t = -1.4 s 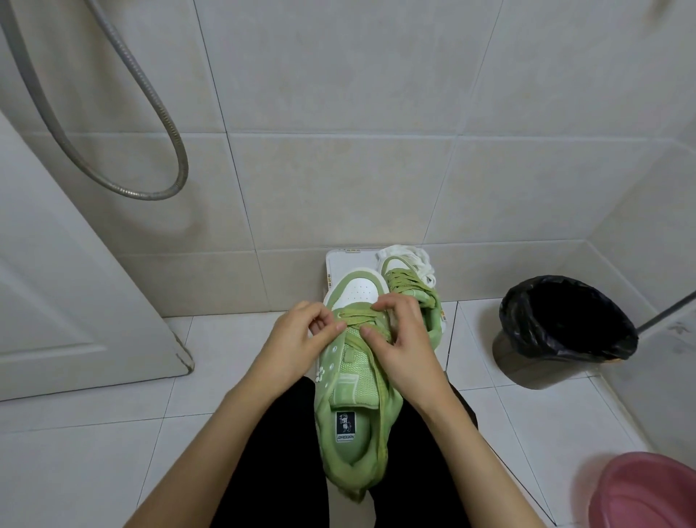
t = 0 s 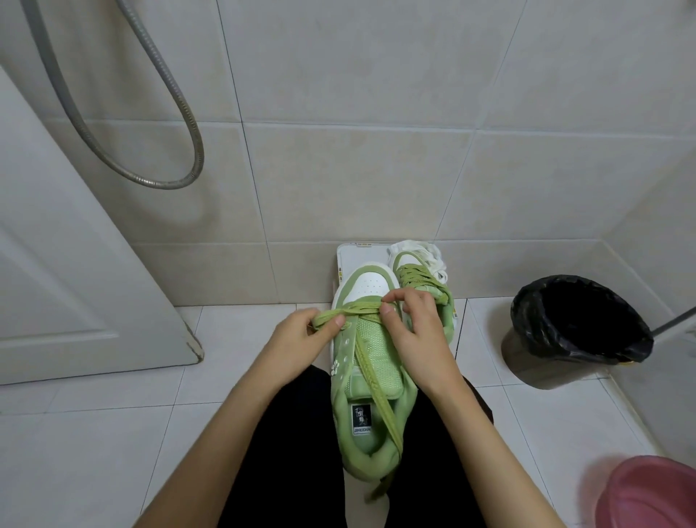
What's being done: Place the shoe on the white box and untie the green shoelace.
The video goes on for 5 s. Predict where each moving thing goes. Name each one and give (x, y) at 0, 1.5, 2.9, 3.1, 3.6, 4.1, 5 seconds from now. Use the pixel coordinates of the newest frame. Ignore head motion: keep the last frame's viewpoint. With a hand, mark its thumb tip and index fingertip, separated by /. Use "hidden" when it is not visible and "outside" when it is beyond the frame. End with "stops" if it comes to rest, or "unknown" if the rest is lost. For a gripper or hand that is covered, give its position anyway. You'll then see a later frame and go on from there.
green shoelace: (353, 318) (331, 315) (351, 320) (327, 323) (356, 323) (311, 328) (349, 315)
left hand: (343, 317)/(332, 336) (265, 309)/(266, 318) (331, 319)/(332, 328) (268, 315)/(268, 325) (344, 327)/(341, 330) (249, 309)/(261, 321) (333, 321)/(324, 330)

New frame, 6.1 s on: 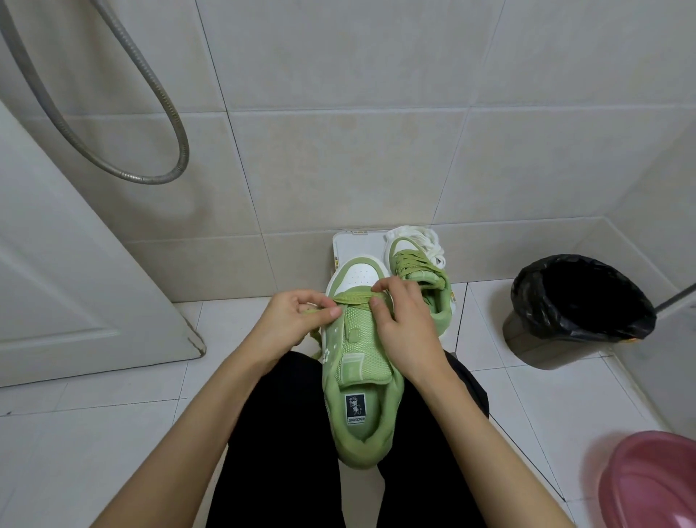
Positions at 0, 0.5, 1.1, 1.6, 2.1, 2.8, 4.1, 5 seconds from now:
green and white sneaker: (361, 363) (365, 362) (361, 360) (361, 360) (360, 362) (361, 360) (378, 380) (368, 377)
green shoelace: (350, 298) (302, 329) (368, 299) (367, 308) (365, 307) (367, 303) (383, 314) (377, 317)
left hand: (341, 310)/(338, 310) (236, 295)/(240, 296) (346, 296)/(344, 298) (349, 296)/(334, 289) (363, 316)/(346, 282) (384, 324)/(341, 274) (376, 310)/(368, 303) (361, 305)/(344, 323)
right hand: (375, 295)/(372, 287) (380, 295)/(377, 286) (390, 300)/(390, 313) (396, 289)/(397, 298) (368, 288)/(368, 292) (365, 277)/(373, 280) (386, 316)/(384, 318) (402, 344)/(405, 349)

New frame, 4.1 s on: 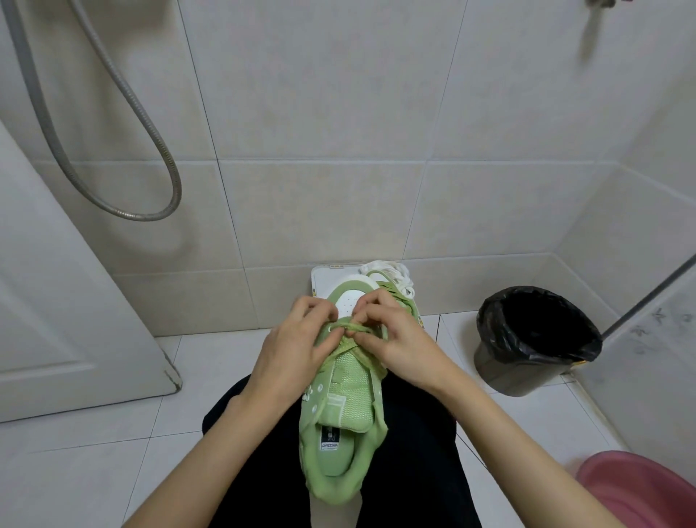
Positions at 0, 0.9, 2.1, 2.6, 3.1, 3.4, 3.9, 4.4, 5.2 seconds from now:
left hand: (343, 327)/(336, 322) (329, 323)/(314, 339) (351, 339)/(316, 296) (362, 348)/(320, 291) (357, 347)/(316, 292) (362, 353)/(320, 290) (369, 361)/(328, 283) (366, 357)/(317, 291) (365, 355)/(311, 292)
right hand: (351, 332)/(349, 334) (366, 359)/(368, 362) (358, 314)/(361, 320) (365, 321)/(371, 322) (360, 327)/(363, 326) (363, 326)/(370, 325) (375, 331)/(378, 331) (361, 328)/(366, 325) (367, 350)/(365, 328)

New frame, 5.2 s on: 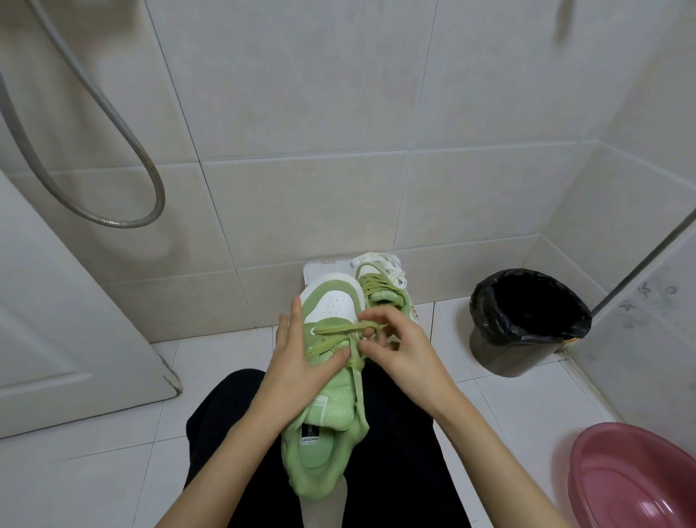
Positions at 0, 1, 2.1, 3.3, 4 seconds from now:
green and white sneaker: (327, 386) (335, 385) (331, 384) (336, 356) (299, 326)
green shoelace: (343, 333) (349, 342) (329, 345) (347, 313) (315, 297)
left hand: (356, 347)/(300, 289) (375, 359)/(304, 292) (368, 373)/(319, 291) (337, 330)/(297, 272) (304, 305)/(260, 255)
right hand: (358, 341)/(354, 321) (357, 347)/(370, 358) (327, 327)/(352, 355) (388, 281)/(372, 288) (318, 359)/(322, 376)

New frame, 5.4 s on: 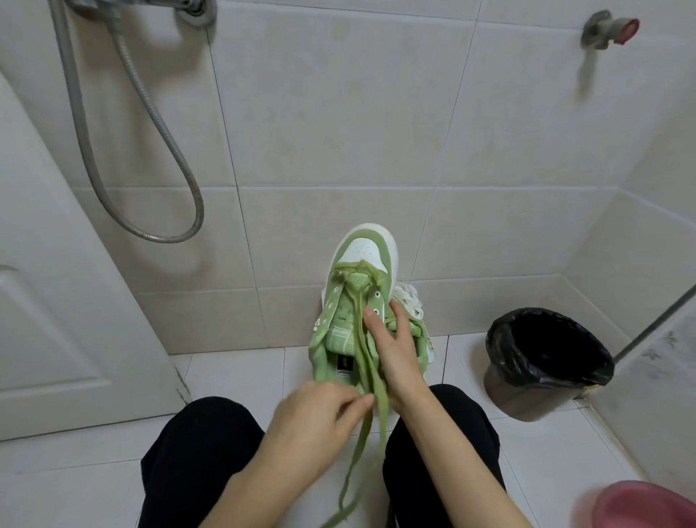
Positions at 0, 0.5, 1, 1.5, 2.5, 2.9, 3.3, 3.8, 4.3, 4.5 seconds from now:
green and white sneaker: (355, 310) (350, 354) (340, 397) (325, 411) (324, 409) (318, 403) (322, 392) stops
green shoelace: (364, 354) (345, 335) (334, 366) (325, 378) (338, 365) (330, 363) (327, 349) (345, 319) (330, 343) (330, 338)
left hand: (371, 389)/(349, 419) (344, 300)/(335, 310) (328, 312)/(313, 347) (318, 336)/(309, 369) (343, 366)/(337, 343) (352, 326)/(350, 329) (329, 317)/(329, 319) (376, 334)/(375, 324) (327, 297)/(333, 313) (335, 305)/(333, 325)
right hand: (364, 312)/(385, 296) (346, 342)/(374, 316) (339, 394)/(364, 328) (331, 398)/(346, 318) (364, 338)/(357, 329) (347, 344)/(342, 338) (346, 340)/(339, 343) (355, 299)/(347, 304) (341, 336)/(336, 338) (345, 326)/(341, 327)

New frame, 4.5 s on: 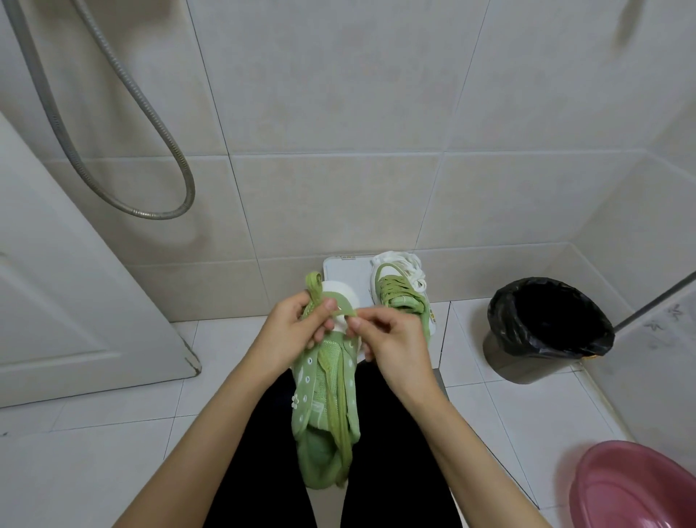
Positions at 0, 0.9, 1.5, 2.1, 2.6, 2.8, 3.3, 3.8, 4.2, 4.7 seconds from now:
green shoelace: (332, 332) (328, 320) (327, 320) (327, 323) (329, 339) (336, 339) (341, 347) (334, 340) (320, 328) (337, 343)
left hand: (336, 298)/(335, 317) (325, 285)/(335, 312) (324, 307)/(330, 285) (301, 327)/(330, 298) (318, 301)/(321, 302) (342, 337)/(336, 325) (358, 364)/(349, 304) (351, 369)/(347, 306) (303, 292)/(322, 303) (365, 353)/(349, 287)
right hand: (347, 319)/(342, 322) (342, 324)/(337, 320) (342, 284)/(332, 283) (362, 320)/(335, 286) (343, 323)/(336, 325) (344, 323)/(340, 325) (362, 331)/(353, 327) (361, 310)/(349, 311) (327, 335)/(331, 317) (351, 326)/(347, 320)

